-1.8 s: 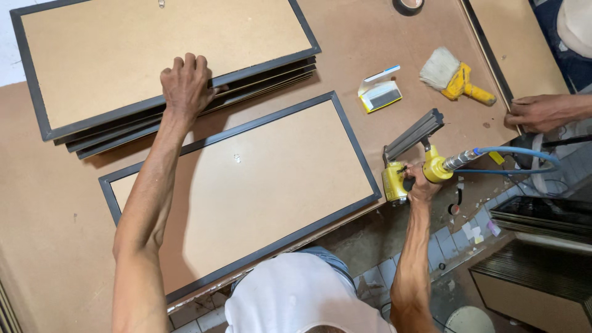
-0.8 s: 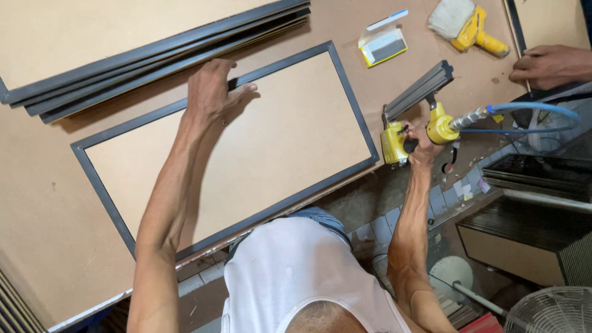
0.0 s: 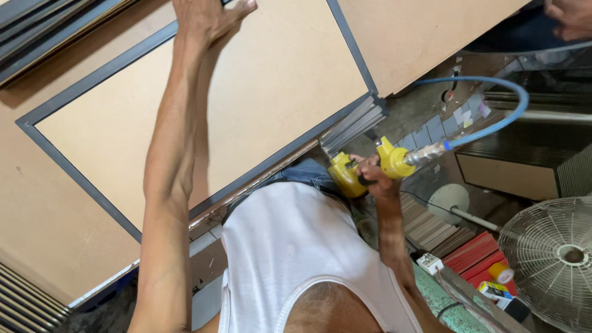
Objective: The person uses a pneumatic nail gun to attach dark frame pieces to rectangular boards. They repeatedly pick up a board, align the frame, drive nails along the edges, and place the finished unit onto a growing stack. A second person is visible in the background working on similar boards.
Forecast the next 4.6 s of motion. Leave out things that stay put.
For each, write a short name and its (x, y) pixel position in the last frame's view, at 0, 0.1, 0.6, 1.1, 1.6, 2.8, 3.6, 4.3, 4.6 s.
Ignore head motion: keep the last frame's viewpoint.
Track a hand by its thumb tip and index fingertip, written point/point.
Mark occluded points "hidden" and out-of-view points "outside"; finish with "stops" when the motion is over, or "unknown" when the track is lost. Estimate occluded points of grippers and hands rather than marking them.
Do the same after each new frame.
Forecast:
yellow pneumatic nail gun: (363, 157) (355, 154) (383, 156) (369, 78) (332, 78) (336, 76) (341, 75) stops
right hand: (371, 169)/(373, 169) (362, 169)/(364, 166) (389, 166)/(392, 165) (367, 79)/(373, 68) (316, 79)/(324, 65) (316, 79)/(318, 76) (322, 74)/(322, 75) (322, 74)/(326, 74) (322, 77)/(332, 69)

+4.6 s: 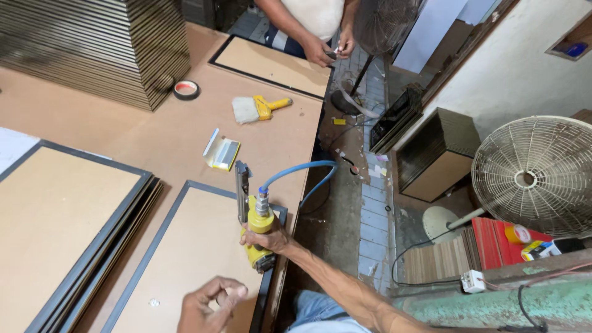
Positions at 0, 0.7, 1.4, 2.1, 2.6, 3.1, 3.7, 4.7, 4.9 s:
yellow pneumatic nail gun: (257, 229) (256, 227) (251, 231) (254, 230) (255, 229) (253, 229) (248, 234) (235, 224) (233, 226)
left hand: (242, 293)/(241, 292) (254, 288)/(216, 272) (159, 278)/(145, 252) (232, 250)/(224, 246) (230, 280)/(231, 280) (230, 279)/(227, 272) (266, 274)/(234, 249) (241, 272)/(221, 249) (237, 273)/(219, 248)
right hand: (245, 238)/(247, 229) (242, 240)/(245, 230) (238, 248)/(243, 240) (240, 243)/(244, 236) (241, 242)/(247, 235) (239, 244)/(245, 240) (236, 243)/(243, 239) (226, 234)/(224, 229) (224, 237)/(222, 229)

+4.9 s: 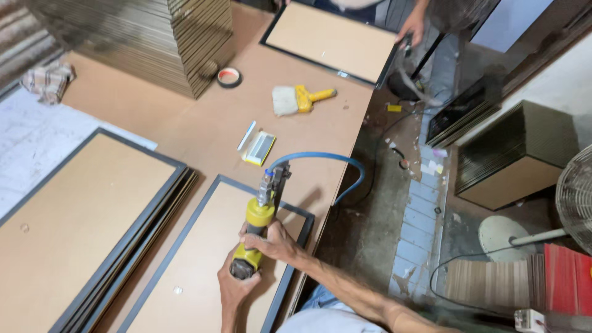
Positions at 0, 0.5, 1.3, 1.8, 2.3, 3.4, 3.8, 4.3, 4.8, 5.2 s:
yellow pneumatic nail gun: (257, 227) (258, 235) (262, 236) (241, 229) (223, 215) (232, 225) (284, 204) (256, 201) (239, 200) (232, 220)
left hand: (258, 271)/(244, 244) (254, 276)/(243, 248) (256, 277)/(246, 250) (239, 269)/(229, 245) (222, 259)/(214, 239) (241, 265)/(220, 238) (146, 317)/(129, 318) (161, 306)/(140, 319) (165, 302)/(145, 319) (160, 302)/(142, 317)
right hand: (244, 241)/(244, 231) (246, 250)/(245, 238) (251, 250)/(251, 237) (231, 245)/(231, 231) (210, 231)/(212, 216) (221, 238)/(219, 224) (285, 207)/(283, 191) (255, 200)/(258, 196) (236, 199)/(238, 195) (231, 218)/(232, 213)

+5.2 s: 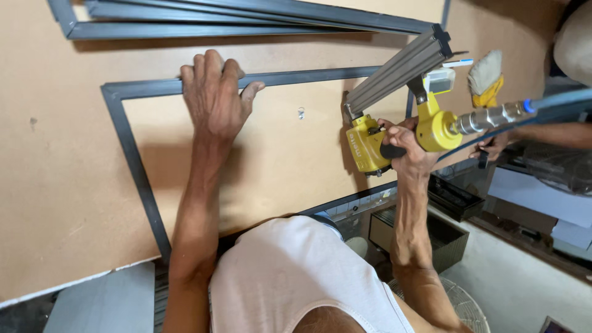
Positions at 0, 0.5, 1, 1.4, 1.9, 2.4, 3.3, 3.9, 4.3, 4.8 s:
yellow pneumatic nail gun: (396, 128) (330, 114) (331, 122) (323, 147) (305, 122) (290, 92) (209, 54) (235, 133) (232, 134) (317, 37)
left hand: (263, 86)/(239, 76) (246, 70)/(225, 59) (247, 69)/(227, 57) (258, 69)/(207, 27) (169, 170)/(113, 160) (175, 168)/(131, 135) (196, 164)/(156, 135) (206, 150)/(168, 121) (208, 146)/(172, 119) (232, 196)/(177, 167)
right hand: (401, 128)/(405, 124) (335, 120)/(344, 112) (337, 137)/(347, 123) (328, 164)/(336, 157) (305, 126)/(311, 123) (298, 102)/(302, 98) (230, 64)/(226, 61) (259, 148)/(267, 143) (251, 147)/(256, 147) (329, 43)/(334, 47)

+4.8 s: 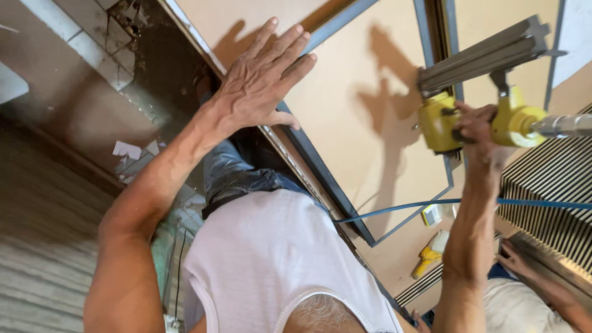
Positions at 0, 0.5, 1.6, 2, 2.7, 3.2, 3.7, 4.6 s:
yellow pneumatic nail gun: (472, 111) (486, 102) (391, 180) (408, 212) (418, 245) (426, 243) (397, 254) (391, 257)
left hand: (293, 123)/(310, 57) (294, 149)/(324, 89) (306, 165)/(334, 99) (307, 171)/(340, 115) (327, 203)/(359, 164) (325, 203)/(357, 162) (350, 173)/(369, 136) (320, 160)/(341, 130)
right hand: (471, 121)/(474, 125) (483, 115)/(486, 118) (396, 212)/(400, 203) (404, 231)/(409, 227) (435, 266)/(429, 252) (427, 266)/(431, 257) (397, 258)/(403, 261) (392, 255)/(394, 257)

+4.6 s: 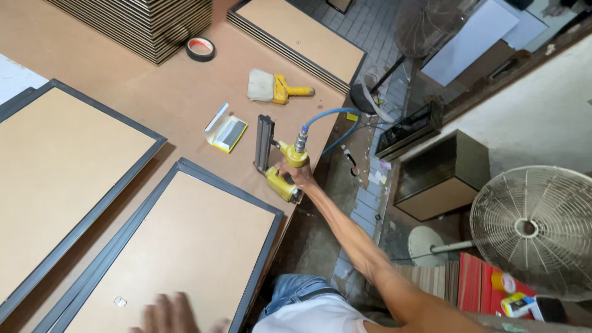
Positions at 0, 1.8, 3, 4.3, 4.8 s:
yellow pneumatic nail gun: (282, 165) (289, 169) (282, 167) (348, 217) (350, 195)
dark-framed rectangular board: (171, 277) outside outside outside outside
left hand: (208, 305)/(171, 295) outside (83, 231)/outside (152, 154)/(152, 131) (156, 156)/(160, 132)
right hand: (279, 165)/(281, 161) (289, 171)/(291, 163) (282, 170)/(282, 161) (359, 221)/(357, 218) (365, 198)/(362, 197)

